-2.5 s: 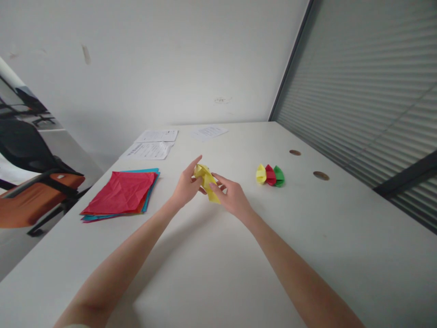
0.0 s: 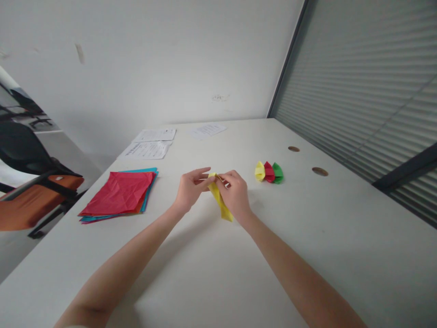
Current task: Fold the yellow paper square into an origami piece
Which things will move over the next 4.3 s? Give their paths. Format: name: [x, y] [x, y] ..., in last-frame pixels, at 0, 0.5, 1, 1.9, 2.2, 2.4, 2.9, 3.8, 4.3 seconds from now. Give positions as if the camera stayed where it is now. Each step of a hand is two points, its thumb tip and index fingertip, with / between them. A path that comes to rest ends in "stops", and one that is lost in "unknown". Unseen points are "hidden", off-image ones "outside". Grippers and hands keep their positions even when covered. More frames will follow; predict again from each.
yellow origami paper: [220, 197] [218, 189] [219, 194] [214, 200] [210, 201] [206, 200] [210, 195] [217, 187] [212, 195]
left hand: [217, 178]/[212, 170] [220, 181]/[221, 171] [219, 181]/[218, 172] [215, 178]/[214, 176] [213, 179]/[212, 178] [211, 179]/[210, 176] [205, 175]/[203, 174] [203, 196]/[206, 192] [200, 200]/[208, 198]
right hand: [217, 179]/[214, 179] [219, 175]/[213, 168] [219, 176]/[213, 175] [214, 177]/[213, 178] [212, 177]/[212, 178] [209, 180]/[211, 178] [206, 184]/[208, 176] [222, 181]/[225, 182] [216, 192]/[214, 192]

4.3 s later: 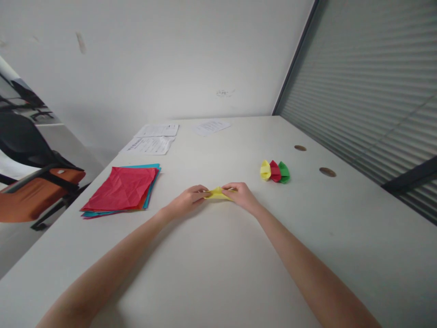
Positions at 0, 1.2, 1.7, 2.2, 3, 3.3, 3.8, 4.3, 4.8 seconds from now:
yellow origami paper: [218, 194] [218, 196] [217, 197] [215, 196] [215, 200] stops
left hand: [204, 198]/[213, 196] [206, 201]/[211, 197] [207, 199]/[209, 197] [208, 198]/[207, 201] [208, 202]/[210, 200] [216, 203]/[217, 203] [221, 199]/[217, 203] [219, 202]/[214, 206] [211, 207]/[209, 208]
right hand: [222, 191]/[220, 191] [229, 196]/[226, 198] [227, 198]/[227, 202] [224, 198]/[223, 202] [219, 200]/[220, 200] [219, 197]/[219, 196] [221, 194]/[223, 194] [221, 196]/[217, 192] [222, 199]/[217, 194]

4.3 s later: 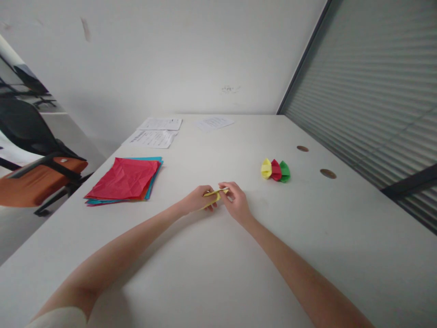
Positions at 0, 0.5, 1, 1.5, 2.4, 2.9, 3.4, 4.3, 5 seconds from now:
yellow origami paper: [215, 196] [215, 197] [215, 197] [222, 185] [219, 186] [217, 187] [220, 187] [218, 184] [217, 188]
left hand: [220, 196]/[214, 200] [211, 201]/[210, 202] [213, 198]/[208, 203] [214, 185]/[206, 175] [212, 184]/[205, 179] [210, 183]/[207, 179] [210, 185]/[212, 176] [207, 190]/[210, 191] [210, 192]/[206, 193]
right hand: [222, 191]/[218, 187] [222, 194]/[218, 188] [220, 196]/[215, 190] [233, 184]/[230, 182] [229, 185]/[227, 184] [227, 187]/[224, 184] [231, 188]/[229, 182] [227, 192]/[226, 186] [225, 193]/[225, 194]

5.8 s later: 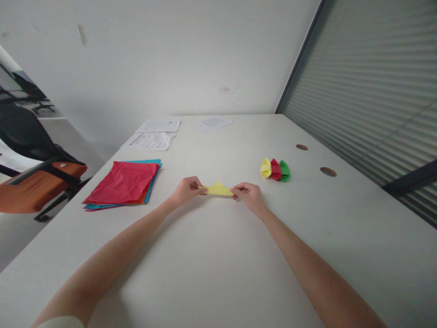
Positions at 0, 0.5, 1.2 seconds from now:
left hand: [209, 191]/[200, 190] [208, 187]/[199, 186] [220, 190]/[218, 194]
right hand: [230, 190]/[233, 191] [231, 188]/[234, 188] [219, 181]/[221, 181]

